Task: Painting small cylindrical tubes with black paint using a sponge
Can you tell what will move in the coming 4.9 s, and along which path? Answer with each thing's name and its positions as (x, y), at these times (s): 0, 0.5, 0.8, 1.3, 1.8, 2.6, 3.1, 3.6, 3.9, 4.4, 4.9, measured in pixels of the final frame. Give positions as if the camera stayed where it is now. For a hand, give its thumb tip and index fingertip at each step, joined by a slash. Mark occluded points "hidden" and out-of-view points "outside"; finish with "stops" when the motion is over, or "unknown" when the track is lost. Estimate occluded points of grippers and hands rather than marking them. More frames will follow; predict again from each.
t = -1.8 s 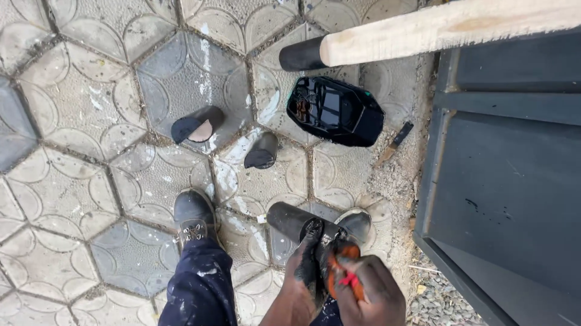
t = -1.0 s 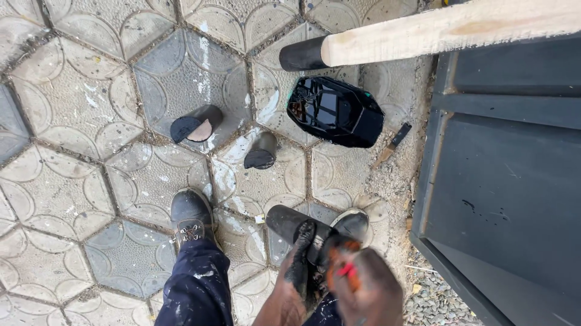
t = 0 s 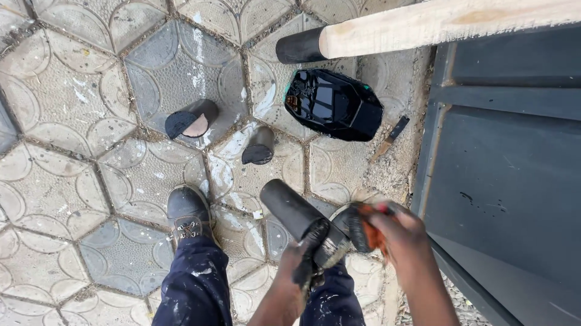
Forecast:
black notched wooden cylinder: (297, 216) (301, 226) (302, 217) (298, 191) (303, 188) (296, 187) (292, 190) (285, 202) (285, 207) (282, 211) (281, 210)
orange sponge with black paint: (363, 227) (348, 280) (356, 257) (355, 222) (342, 116) (332, 108) (339, 131) (325, 188) (294, 190) (291, 193) (294, 181)
left hand: (317, 234)/(320, 242) (304, 217)/(311, 249) (313, 218)/(337, 226) (292, 200)/(298, 203) (297, 191)/(292, 190) (288, 194)/(283, 200) (282, 199)/(278, 204) (274, 218)/(270, 214) (276, 224)/(273, 221) (273, 230)/(273, 223) (270, 229)/(271, 224)
right hand: (366, 214)/(366, 214) (349, 252)/(346, 244) (361, 236)/(352, 246) (368, 209)/(359, 204) (341, 123)/(348, 109) (338, 97)/(334, 102) (344, 123)/(340, 127) (334, 177)/(328, 173) (291, 183)/(292, 190) (288, 188)/(289, 194) (294, 174)/(294, 180)

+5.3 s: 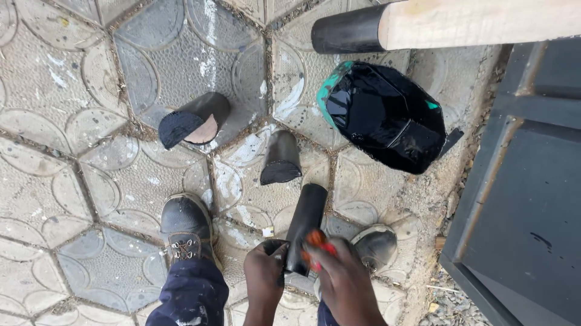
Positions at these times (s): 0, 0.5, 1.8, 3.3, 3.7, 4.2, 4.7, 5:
black notched wooden cylinder: (305, 226) (301, 224) (313, 225) (306, 225) (297, 221) (286, 222) (311, 215) (313, 211)
orange sponge with black paint: (315, 247) (300, 251) (326, 253) (312, 303) (317, 239) (300, 300) (397, 127) (382, 112)
left hand: (289, 244)/(292, 244) (280, 237)/(281, 236) (301, 242)/(286, 248) (288, 241)/(279, 246) (287, 263)/(279, 253) (285, 259)/(278, 247) (304, 252)/(291, 242) (304, 244)/(295, 234)
right hand: (321, 267)/(305, 245) (305, 274)/(291, 259) (326, 264)/(324, 256) (312, 313)/(295, 303) (328, 250)/(316, 243) (307, 301)/(293, 297) (400, 135)/(407, 113) (378, 119)/(388, 101)

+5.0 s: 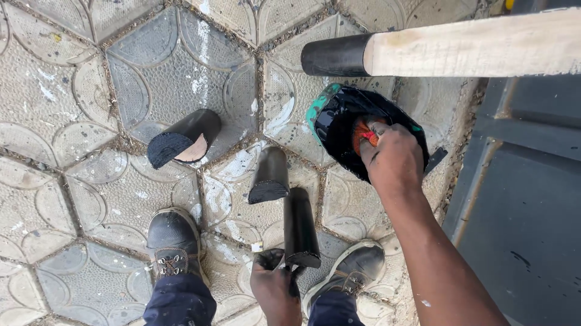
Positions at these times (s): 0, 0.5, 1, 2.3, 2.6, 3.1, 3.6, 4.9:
black notched wooden cylinder: (300, 229) (301, 231) (304, 226) (275, 233) (272, 236) (277, 243) (288, 243) hidden
orange sponge with black paint: (368, 135) (363, 145) (374, 172) (345, 264) (314, 221) (293, 217) (290, 277) (325, 297)
left hand: (291, 262)/(282, 252) (289, 269)/(294, 265) (297, 257)/(313, 253) (280, 264)/(274, 247) (269, 265)/(265, 249) (272, 273)/(265, 260) (275, 276)/(267, 268) unknown
right hand: (364, 142)/(373, 125) (366, 141)/(366, 133) (374, 161)/(375, 167) (355, 255)/(345, 237) (316, 217)/(312, 213) (298, 219)/(293, 212) (296, 299)/(284, 282) (330, 286)/(327, 279)

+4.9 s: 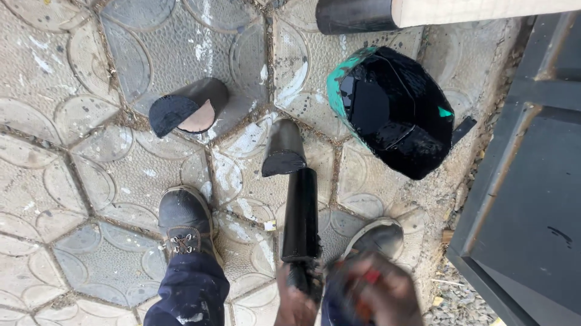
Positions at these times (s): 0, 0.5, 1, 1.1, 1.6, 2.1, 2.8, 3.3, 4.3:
black notched wooden cylinder: hidden (296, 216) (317, 219) (318, 216) (329, 206) (329, 208) (327, 213) (325, 220) (303, 178)
orange sponge with black paint: (350, 285) (319, 242) (370, 208) (368, 200) (360, 257) (362, 248) (343, 276) (350, 232) (330, 226)
right hand: (354, 273)/(350, 266) (319, 238)/(309, 239) (378, 198)/(371, 195) (374, 192)/(368, 187) (356, 269)/(357, 255) (356, 253)/(359, 244) (344, 279)/(344, 268) (353, 240)/(346, 227) (338, 221)/(341, 212)

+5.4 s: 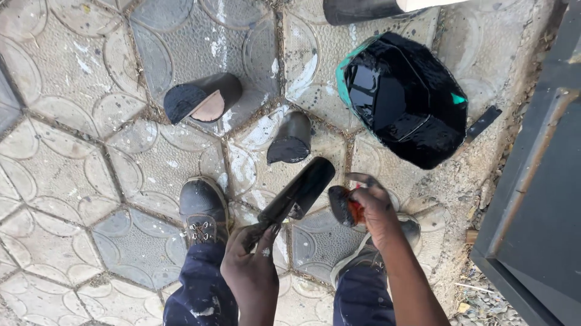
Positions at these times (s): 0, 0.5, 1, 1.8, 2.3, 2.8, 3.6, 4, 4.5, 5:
black notched wooden cylinder: (298, 193) (294, 195) (296, 185) (306, 182) (317, 180) (312, 182) (314, 183) (309, 189) (312, 186) (304, 185)
orange sponge with black paint: (346, 206) (331, 179) (315, 195) (340, 221) (401, 100) (410, 126) (389, 192) (336, 171) (342, 150) (345, 165)
left hand: (272, 230)/(266, 231) (271, 232)/(267, 232) (268, 219)/(266, 220) (285, 215)/(281, 217) (309, 212)/(293, 224) (304, 209)/(288, 225) (299, 207)/(287, 222) (291, 218)/(278, 229) (290, 220)/(277, 231) (275, 220)/(264, 230)
right hand: (356, 191)/(351, 175) (335, 180)/(334, 168) (325, 207)/(318, 189) (349, 208)/(344, 207) (401, 105)/(415, 88) (413, 119)/(408, 117) (385, 173)/(382, 172) (343, 169)/(338, 162) (341, 156)/(334, 148) (350, 165)/(349, 157)

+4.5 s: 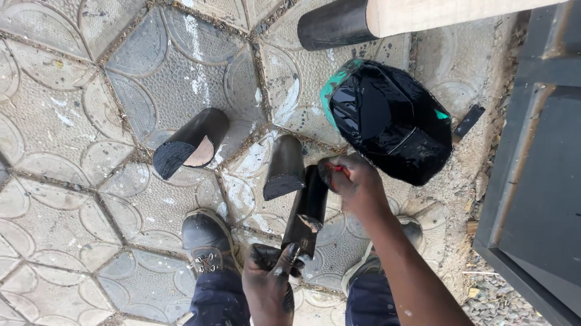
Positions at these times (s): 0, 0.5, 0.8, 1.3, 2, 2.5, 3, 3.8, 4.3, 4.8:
black notched wooden cylinder: (307, 213) (298, 212) (298, 210) (310, 211) (325, 218) (317, 223) (308, 226) (331, 228) (338, 231) (345, 236)
orange sponge with black paint: (331, 172) (336, 183) (344, 233) (351, 243) (360, 185) (353, 191) (340, 222) (358, 242) (344, 258) (349, 247)
left hand: (290, 247)/(279, 260) (276, 248)/(266, 260) (275, 246)/(266, 261) (295, 251)/(280, 263) (328, 263)/(315, 269) (309, 250)/(292, 252) (293, 254)/(284, 248) (334, 269)/(326, 252) (338, 277)/(338, 263) (350, 288)/(350, 269)
right hand: (331, 179)/(324, 171) (342, 184)/(339, 174) (347, 224)/(343, 221) (350, 235)/(345, 236) (365, 185)/(353, 175) (359, 186)/(353, 179) (345, 221)/(342, 216) (359, 238)/(357, 241) (350, 267)/(333, 254) (348, 253)/(345, 255)

